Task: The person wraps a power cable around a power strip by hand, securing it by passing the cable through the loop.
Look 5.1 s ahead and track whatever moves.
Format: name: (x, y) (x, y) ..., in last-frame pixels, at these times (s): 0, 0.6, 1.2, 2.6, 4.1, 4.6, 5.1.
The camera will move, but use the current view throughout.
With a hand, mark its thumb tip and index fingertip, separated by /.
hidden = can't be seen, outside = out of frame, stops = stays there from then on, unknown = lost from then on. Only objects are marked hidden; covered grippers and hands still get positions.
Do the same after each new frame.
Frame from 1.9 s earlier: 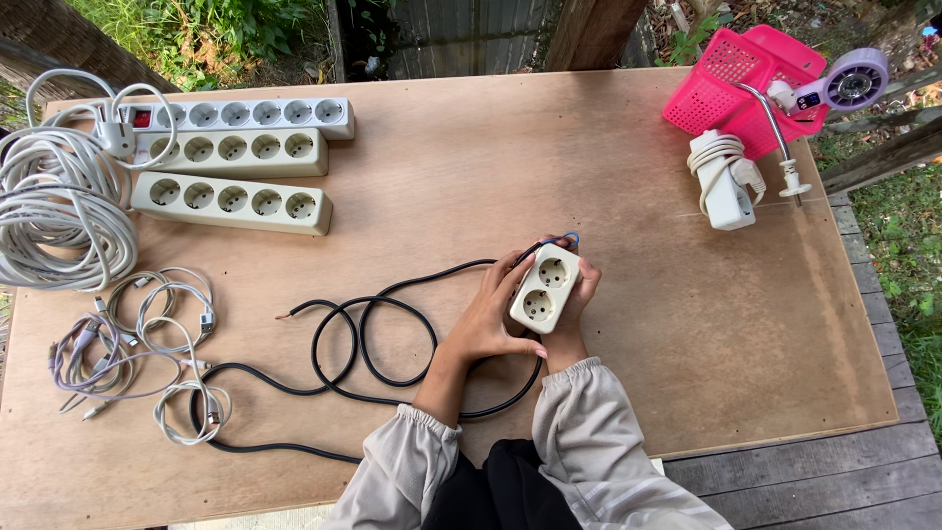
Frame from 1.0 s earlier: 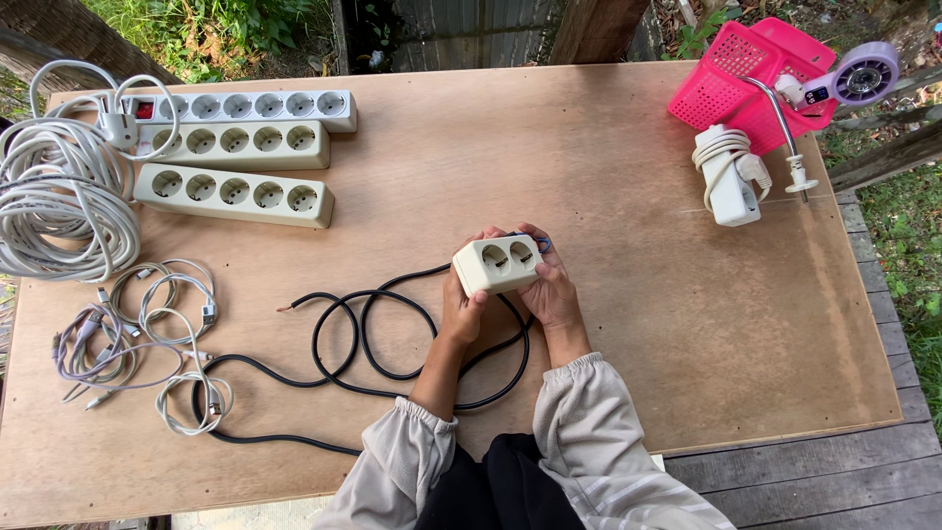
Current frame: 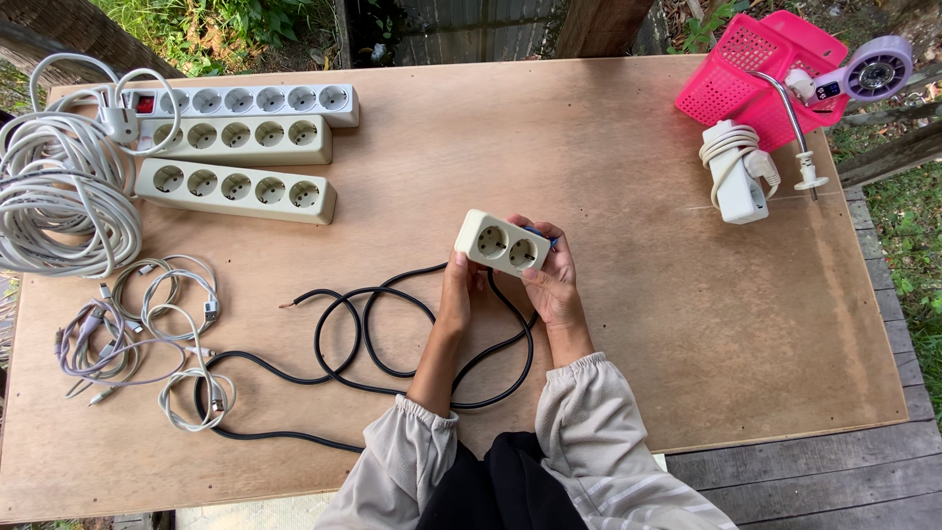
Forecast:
cream two-socket power strip: (502, 244) (488, 249) (504, 250) (494, 252) (535, 220) (520, 219) (523, 218)
left hand: (457, 254)/(482, 240) (472, 255)/(477, 240) (503, 262)/(497, 240) (489, 266)/(480, 229) (529, 287)/(509, 240) (536, 294)/(507, 239) (544, 326)/(506, 239)
right hand: (521, 271)/(536, 225) (510, 268)/(518, 228) (518, 255)/(531, 229) (512, 259)/(519, 231) (547, 245)/(573, 225) (529, 245)/(561, 224) (535, 240)/(561, 223)

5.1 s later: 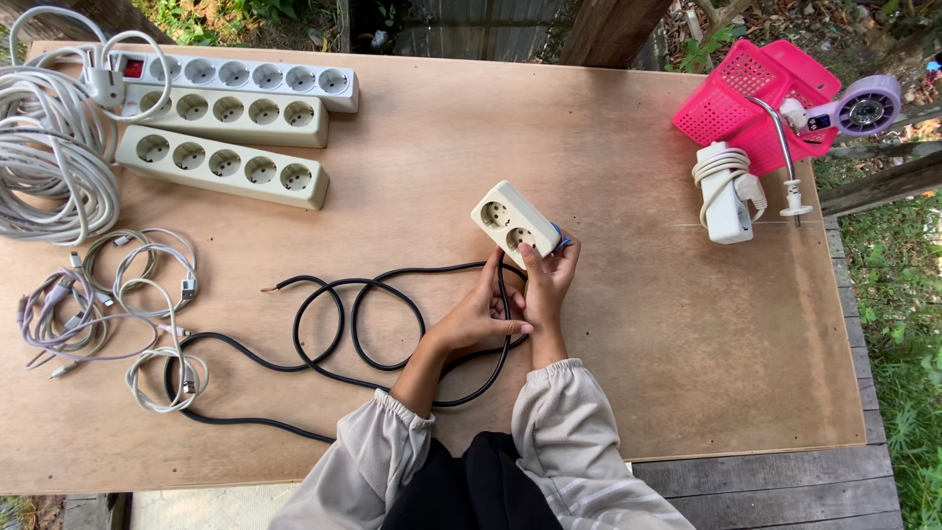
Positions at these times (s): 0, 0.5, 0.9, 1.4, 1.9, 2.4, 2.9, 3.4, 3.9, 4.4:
cream two-socket power strip: (515, 224) (533, 223) (520, 236) (454, 353) (457, 389) (487, 338) (468, 329) (455, 362) (463, 330) (476, 300)
black power cable: (355, 312) (355, 314) (355, 307) (375, 293) (348, 291) (365, 292) (348, 295) (341, 294) (346, 292) (344, 303)
left hand: (527, 332)/(496, 243) (499, 366)/(494, 304) (445, 410)/(452, 380) (392, 341)/(404, 319) (413, 305)/(425, 294) (489, 366)/(461, 278) (504, 380)/(481, 292) (501, 403)/(486, 293) (501, 368)/(488, 317) (493, 336)/(492, 337)
right hand: (525, 247)/(552, 231) (543, 243)/(564, 238) (533, 248)/(554, 236) (471, 360)/(467, 305) (479, 377)/(472, 329) (519, 311)/(504, 278) (508, 313)/(501, 273) (492, 341)/(476, 297) (504, 328)/(501, 275) (499, 312)/(527, 276)

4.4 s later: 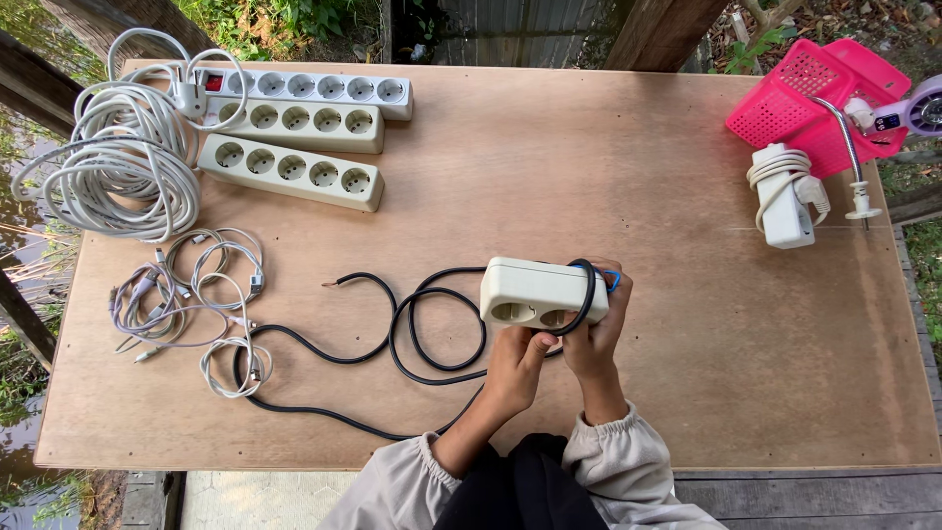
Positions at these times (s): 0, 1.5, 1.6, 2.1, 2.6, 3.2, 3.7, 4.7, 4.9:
cream two-socket power strip: (542, 294) (554, 320) (553, 335) (534, 383) (556, 355) (579, 303) (550, 289) (543, 320) (539, 306)
black power cable: (414, 296) (443, 289) (445, 283) (423, 305) (414, 329) (424, 347) stops
left hand: (555, 331)/(551, 333) (531, 351)/(522, 328) (533, 348)/(529, 324) (537, 321)/(544, 309) (572, 343)/(557, 296) (563, 334)/(557, 314) (561, 341)/(547, 332) (553, 351)/(544, 295) (551, 346)/(545, 319)
right hand: (566, 305)/(591, 271) (567, 341)/(597, 289) (560, 359)/(579, 301) (579, 379)/(560, 322) (606, 333)/(587, 295) (618, 309)/(636, 272) (583, 305)/(607, 271) (577, 361)/(600, 281) (552, 346)/(593, 271)

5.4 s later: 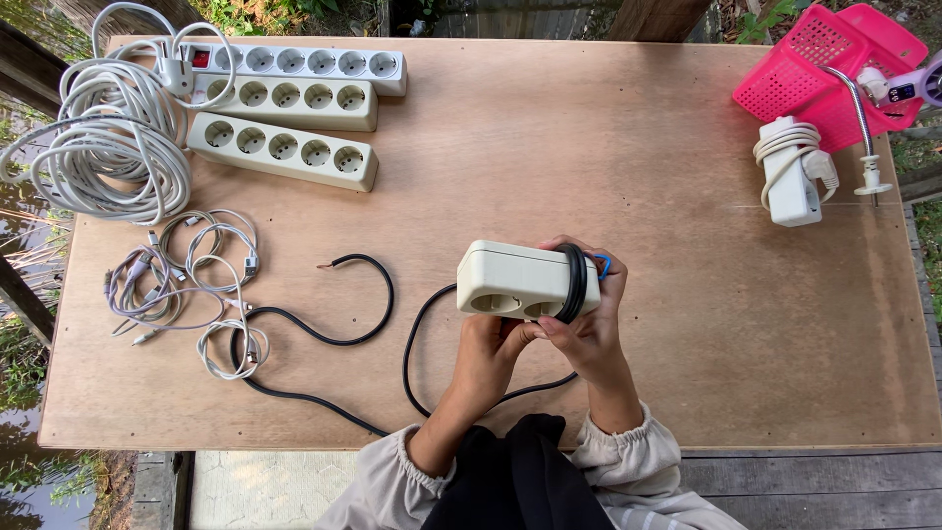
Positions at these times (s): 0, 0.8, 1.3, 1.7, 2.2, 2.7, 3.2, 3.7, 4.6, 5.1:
cream two-socket power strip: (527, 283) (617, 236) (555, 330) (544, 374) (548, 316) (513, 306) (515, 302) (514, 302) (510, 262) (516, 260)
black power cable: (409, 342) (377, 358) (399, 301) (409, 281) (399, 293) (400, 303) (420, 284) (429, 295) (428, 284) (429, 284)
left hand: (544, 325)/(535, 316) (555, 334)/(557, 312) (544, 334)/(550, 315) (544, 350)/(523, 310) (545, 343)/(531, 265) (545, 351)/(483, 255) (542, 363)/(487, 252) (542, 351)/(487, 257) (538, 293)/(460, 229) (537, 293)/(470, 228)
right hand: (539, 315)/(586, 252) (610, 281)/(684, 244) (570, 341)/(568, 273) (580, 364)/(542, 305) (613, 275)/(570, 250) (553, 312)/(551, 256) (537, 307)/(549, 256) (538, 309)/(547, 258) (532, 262)/(537, 236) (532, 259)/(540, 233)

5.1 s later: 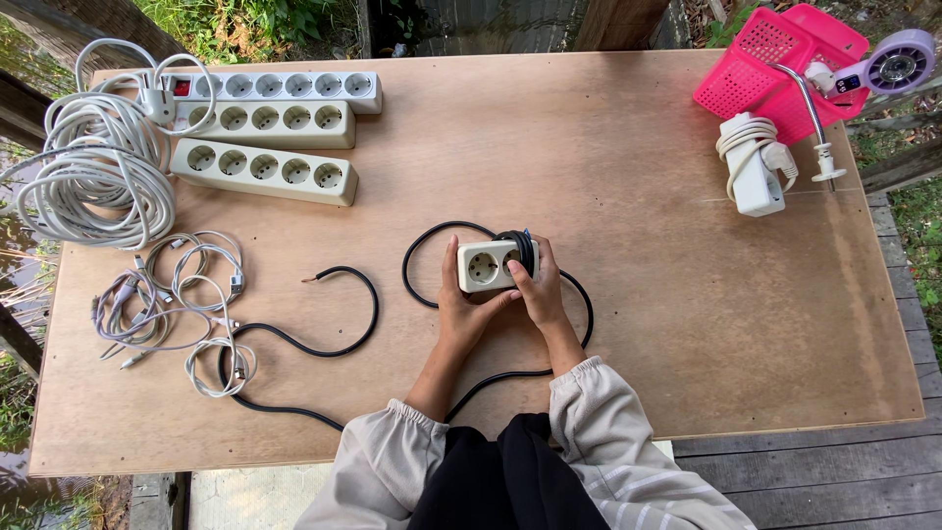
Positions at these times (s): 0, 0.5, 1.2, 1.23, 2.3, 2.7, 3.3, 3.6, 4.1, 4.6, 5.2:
cream two-socket power strip: (496, 265) (494, 268) (500, 274) (500, 275) (517, 251) (555, 241) (589, 261) (549, 275) (536, 349) (525, 348) (512, 310)
black power cable: (412, 291) (411, 293) (414, 287) (415, 285) (434, 279) (450, 279) (549, 320) (546, 323) (556, 333) (554, 330) (546, 299)
left hand: (517, 296)/(449, 236) (518, 295)/(460, 244) (520, 312)/(453, 238) (520, 312)/(454, 237) (529, 296)/(467, 237) (522, 300)/(487, 250) (539, 336)/(530, 322) (539, 342)/(529, 324) (519, 344)/(516, 327) (520, 310)/(520, 298) (535, 359)/(486, 257)
right hand: (511, 262)/(518, 238) (521, 254)/(514, 237) (528, 281)/(526, 237) (528, 283)/(525, 236) (532, 260)/(548, 223) (574, 251)/(593, 220) (615, 279)/(643, 226) (560, 292)/(584, 246) (568, 359)/(538, 306) (568, 344)/(536, 294) (547, 310)/(541, 259)

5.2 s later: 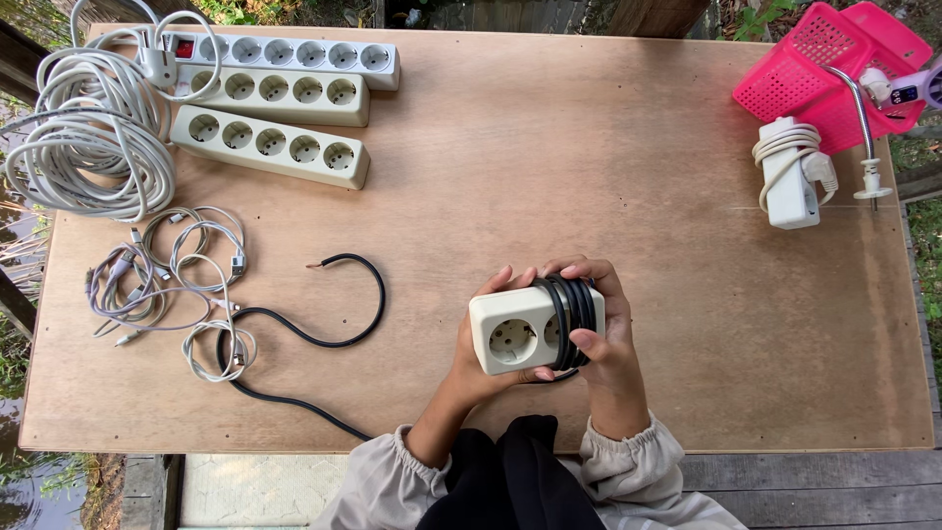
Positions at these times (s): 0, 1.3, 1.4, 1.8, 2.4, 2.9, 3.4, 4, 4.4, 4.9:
cream two-socket power strip: (533, 327) (528, 305) (528, 307) (522, 310) (521, 322) (534, 322) (545, 318) (647, 275) (611, 274) (563, 351)
black power cable: (571, 318) (566, 300) (566, 300) (563, 303) (570, 313) (582, 327) (598, 325) (559, 312) (581, 326) (588, 332)
left hand: (555, 380)/(507, 266) (544, 353)/(464, 290) (547, 354)/(466, 292) (547, 355)/(463, 292) (553, 381)/(460, 304) (549, 373)/(454, 300) (556, 358)/(466, 294) (556, 354)/(553, 341) (560, 360)/(555, 347) (556, 370)/(557, 343)
right hand: (574, 333)/(568, 274) (538, 333)/(562, 265) (539, 326)/(557, 261) (542, 324)/(551, 269) (551, 331)/(553, 288) (547, 361)/(601, 280) (537, 352)/(605, 283) (637, 313)/(726, 288) (594, 308)/(668, 254) (578, 371)/(571, 298)

